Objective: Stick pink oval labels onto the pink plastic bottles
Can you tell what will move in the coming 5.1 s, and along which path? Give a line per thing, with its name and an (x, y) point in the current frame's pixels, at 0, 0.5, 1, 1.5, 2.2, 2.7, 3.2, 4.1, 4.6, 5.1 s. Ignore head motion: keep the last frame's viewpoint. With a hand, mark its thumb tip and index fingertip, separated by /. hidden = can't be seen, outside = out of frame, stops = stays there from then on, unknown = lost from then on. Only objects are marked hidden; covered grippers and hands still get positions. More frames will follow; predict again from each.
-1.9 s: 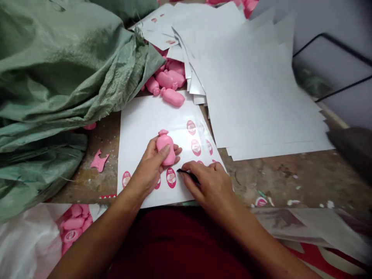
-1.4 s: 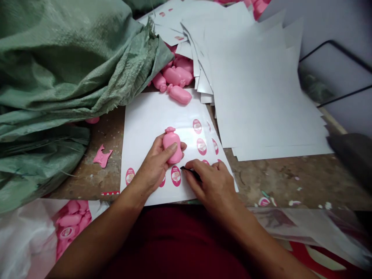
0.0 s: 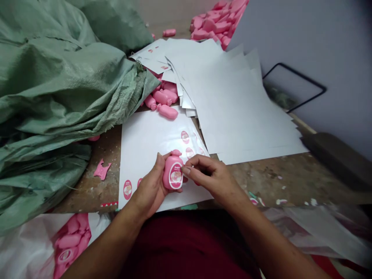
black pen-like tool: (196, 167) (196, 167) (199, 168) (199, 170) (220, 164) (211, 175) (208, 176) (213, 174) (240, 171) (222, 168)
pink plastic bottle: hidden hidden hidden hidden hidden (177, 149) (183, 150) (182, 151) (182, 152) (191, 173)
pink oval label: (196, 177) (196, 177) (196, 177) (196, 177) (196, 177) (196, 177) (196, 177) (196, 177) (224, 179) (203, 179)
left hand: (162, 151)/(180, 154) (163, 154)/(180, 154) (190, 186)/(183, 157) (73, 236)/(83, 205) unknown
right hand: (182, 168)/(185, 175) (181, 167)/(185, 175) (183, 167)/(188, 165) (184, 171)/(189, 164) (206, 161)/(205, 162) (204, 171)/(203, 173) (203, 172)/(202, 176) (204, 172)/(200, 170) (220, 173)/(224, 176) (206, 168)/(212, 162)

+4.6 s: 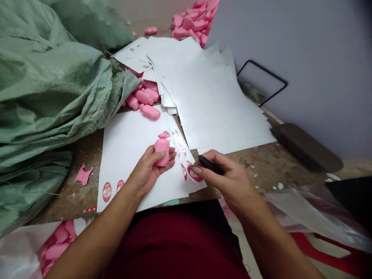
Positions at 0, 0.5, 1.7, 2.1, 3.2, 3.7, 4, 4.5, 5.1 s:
black pen-like tool: (210, 164) (193, 163) (183, 167) (189, 164) hidden hidden (178, 172) (179, 159) (156, 172)
pink plastic bottle: (162, 150) (168, 170) (168, 178) hidden hidden hidden hidden hidden hidden
pink oval label: (195, 173) (174, 174) (170, 179) hidden hidden hidden hidden hidden hidden
left hand: (168, 154)/(167, 147) (157, 152)/(173, 153) (185, 193)/(179, 165) (40, 266)/(55, 224) unknown
right hand: (193, 168)/(198, 170) (178, 164)/(185, 158) (172, 170)/(178, 165) (177, 168)/(182, 162) unknown

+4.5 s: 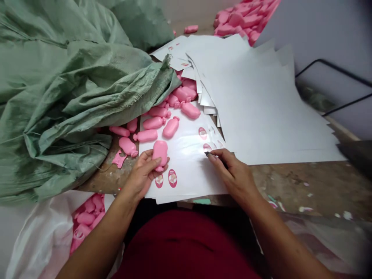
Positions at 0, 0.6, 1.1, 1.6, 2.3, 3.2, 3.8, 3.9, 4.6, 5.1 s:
black pen-like tool: (216, 159) (193, 168) (188, 174) (189, 174) (200, 167) (201, 166) (202, 167) (201, 167) (181, 174) (175, 175)
pink plastic bottle: (160, 154) (160, 157) (161, 154) (160, 155) (163, 157) (176, 168) (149, 190) (110, 204) hidden hidden
pink plastic bottle: (127, 146) (127, 146) (127, 146) (127, 146) (127, 146) (127, 146) (127, 146) (127, 146) (132, 144) (155, 151)
pink oval label: (172, 178) (172, 178) (172, 178) (172, 178) (178, 176) (178, 173) (148, 194) (109, 208) hidden hidden
left hand: (164, 159)/(158, 153) (163, 152)/(160, 149) (165, 150)/(162, 145) (166, 150)/(163, 146) (171, 153)/(167, 149) (176, 158)/(182, 154) (151, 198)/(158, 175) (111, 211)/(119, 186) (131, 148)/(139, 138) (162, 147)/(159, 143)
right hand: (210, 157)/(208, 158) (186, 168)/(185, 169) (182, 172)/(183, 173) (182, 172)/(182, 174) (184, 167)/(191, 172) (184, 164)/(188, 170) (186, 166)/(192, 162) (187, 166)/(192, 163) (176, 172)/(174, 172) (171, 172)/(171, 174)

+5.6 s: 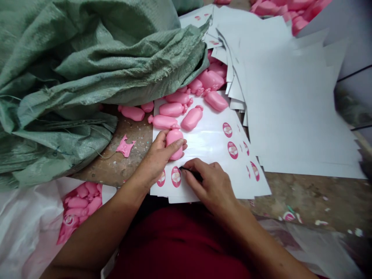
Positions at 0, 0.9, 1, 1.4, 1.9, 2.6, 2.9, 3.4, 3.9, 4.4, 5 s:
black pen-like tool: (192, 173) (235, 169) (234, 170) (231, 172) (241, 170) (217, 169) (211, 168) (202, 177) (190, 178) (194, 178) (220, 175)
pink plastic bottle: (174, 143) (198, 165) (206, 171) (210, 176) (210, 177) hidden hidden hidden hidden hidden hidden
pink plastic bottle: (133, 112) (133, 112) (133, 112) (133, 112) (133, 112) (133, 112) (135, 110) (178, 150) (171, 143) stops
pink oval label: (176, 177) (206, 176) (207, 177) (208, 178) (208, 177) hidden hidden hidden hidden hidden hidden
pink oval label: (161, 178) (161, 178) (161, 178) (161, 178) (161, 178) (161, 178) (161, 178) (161, 178) (161, 178) (161, 178) (195, 178)
white label backing sheet: (197, 150) (197, 150) (197, 150) (197, 150) (197, 150) (197, 150) (197, 150) (211, 151) (209, 152) (209, 152) (211, 150)
left hand: (184, 139)/(179, 132) (198, 145)/(197, 144) (194, 143)/(204, 148) (196, 146)/(209, 151) (219, 186)/(209, 155) (110, 166)/(116, 149) (131, 116)/(139, 109) (169, 156)/(177, 149) (183, 144)/(175, 131) (183, 143)/(177, 130) (185, 143)/(178, 136)
right hand: (187, 170)/(185, 172) (213, 167)/(215, 174) (214, 167)/(215, 175) (213, 169)/(214, 177) (218, 165)/(219, 170) (205, 167)/(203, 165) (205, 167)/(199, 168) (197, 172)/(192, 173) (185, 173)/(185, 176) (186, 174)/(184, 175) (200, 174)/(208, 181)

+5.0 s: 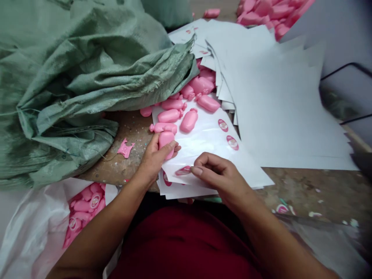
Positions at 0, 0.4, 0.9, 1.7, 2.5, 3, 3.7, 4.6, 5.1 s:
black pen-like tool: (206, 168) (216, 163) (215, 162) (219, 162) (253, 165) (248, 171) (246, 155) (231, 150) (233, 154)
pink plastic bottle: (166, 143) (186, 164) (189, 164) (188, 168) hidden hidden hidden hidden hidden
pink plastic bottle: (164, 128) (164, 128) (164, 128) (164, 128) (164, 128) (145, 117) hidden (229, 123) (221, 122)
white label backing sheet: (201, 147) (205, 148) (205, 148) (205, 148) (198, 156) (189, 153) stops
left hand: (177, 142)/(172, 137) (178, 141)/(191, 148) (183, 143)/(195, 148) (204, 182)/(194, 153) (179, 135)/(176, 126) (146, 120)/(137, 125) unknown
right hand: (189, 168)/(198, 175) (196, 162)/(200, 169) (196, 159)/(202, 169) (205, 157)/(209, 164) (241, 160)/(234, 165) (234, 166)/(227, 168) (240, 151)/(233, 153) (225, 145)/(223, 149) (225, 149)/(222, 151)

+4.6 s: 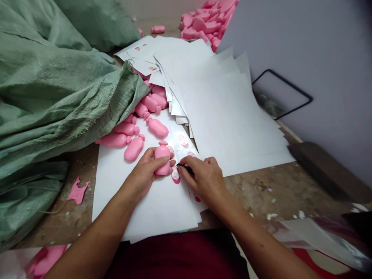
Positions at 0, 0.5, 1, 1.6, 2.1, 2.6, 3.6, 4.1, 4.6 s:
black pen-like tool: (187, 168) (189, 174) (203, 199) (212, 190) (204, 191) (201, 189) (203, 187) (210, 178) (168, 191)
pink plastic bottle: (162, 159) (157, 157) (157, 160) (181, 216) (179, 219) (182, 218) (173, 238) hidden hidden
pink oval label: (176, 175) (175, 176) (181, 203) (205, 254) (191, 256) (193, 249) (178, 277) hidden hidden
left hand: (170, 155)/(166, 151) (163, 152)/(162, 150) (163, 152)/(162, 150) (168, 174)/(180, 172) (160, 174)/(181, 172) (165, 176)/(181, 172) (189, 229)/(179, 186) (84, 220)/(89, 197) (128, 151)/(131, 149)
right hand: (181, 165)/(181, 168) (181, 170)/(180, 172) (183, 202)/(179, 185) (190, 192)/(193, 190) (186, 194)/(194, 181) (184, 192)/(193, 179) (185, 188)/(197, 187) (196, 176)/(199, 178) (161, 196)/(164, 195)

